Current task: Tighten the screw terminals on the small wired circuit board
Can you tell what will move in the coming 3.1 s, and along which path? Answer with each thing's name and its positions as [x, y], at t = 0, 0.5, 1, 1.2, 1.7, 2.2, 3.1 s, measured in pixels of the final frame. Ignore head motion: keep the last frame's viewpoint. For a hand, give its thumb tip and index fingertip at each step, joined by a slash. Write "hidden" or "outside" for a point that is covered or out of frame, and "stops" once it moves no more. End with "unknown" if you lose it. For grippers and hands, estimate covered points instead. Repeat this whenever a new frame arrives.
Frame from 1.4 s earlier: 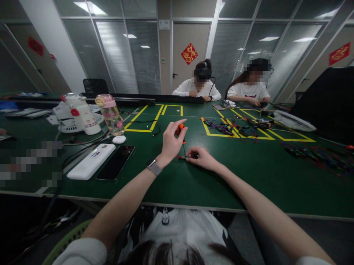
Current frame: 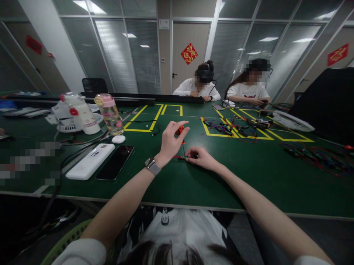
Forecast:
orange and black screwdriver: [183, 141] [184, 140] [184, 139] [182, 139] [180, 137] [177, 135] [172, 135]
left hand: [188, 129]/[189, 123] [184, 127]/[189, 119] [183, 129]/[188, 119] [184, 129]/[185, 119] [181, 127]/[181, 118] [175, 124]/[173, 118] [173, 122]/[171, 113]

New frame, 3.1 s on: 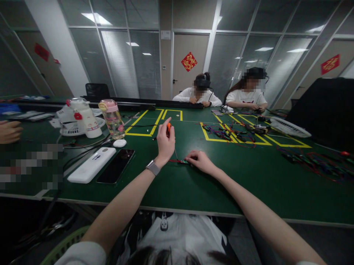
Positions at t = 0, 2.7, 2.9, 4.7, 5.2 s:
small wired circuit board: [185, 162] [184, 159] [201, 160] [289, 159] hidden
right hand: [186, 158]/[184, 161] [186, 162]/[184, 160] [203, 161]/[202, 161] [281, 158]/[286, 161] [286, 159]/[292, 162]

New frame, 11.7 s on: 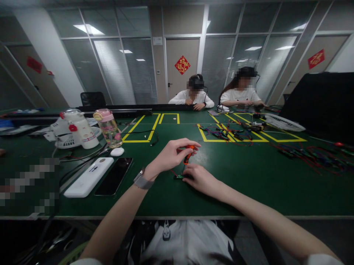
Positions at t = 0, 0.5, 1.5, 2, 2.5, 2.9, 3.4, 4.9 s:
left hand: [193, 150]/[201, 149] [194, 153]/[199, 152] [188, 145]/[195, 141] [187, 147]/[193, 144] [192, 147]/[195, 147] [193, 148]/[197, 147] [193, 148]/[195, 147] [183, 144]/[189, 138]

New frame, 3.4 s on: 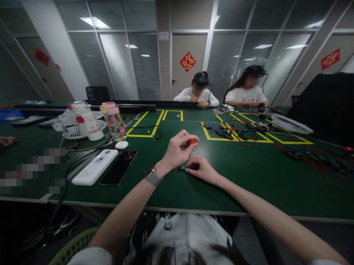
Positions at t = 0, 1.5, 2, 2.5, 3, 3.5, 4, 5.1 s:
orange and black screwdriver: [189, 152] [186, 149] [186, 150] [185, 147] [185, 147] [187, 149] [185, 149] [183, 147]
left hand: [197, 144]/[200, 143] [187, 139]/[193, 134] [187, 139]/[193, 133] [185, 138]/[191, 131] [185, 137]/[191, 129] [188, 138]/[191, 134] [189, 139]/[190, 136] [184, 135]/[188, 133]

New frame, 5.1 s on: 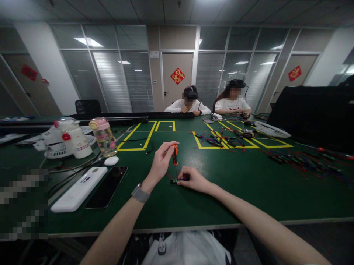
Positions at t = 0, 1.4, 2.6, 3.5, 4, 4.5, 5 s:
left hand: [175, 147]/[179, 144] [175, 147]/[177, 141] [180, 152]/[183, 147] [179, 150]/[183, 145] [178, 149]/[182, 144] [179, 151]/[182, 145] [177, 149]/[183, 144]

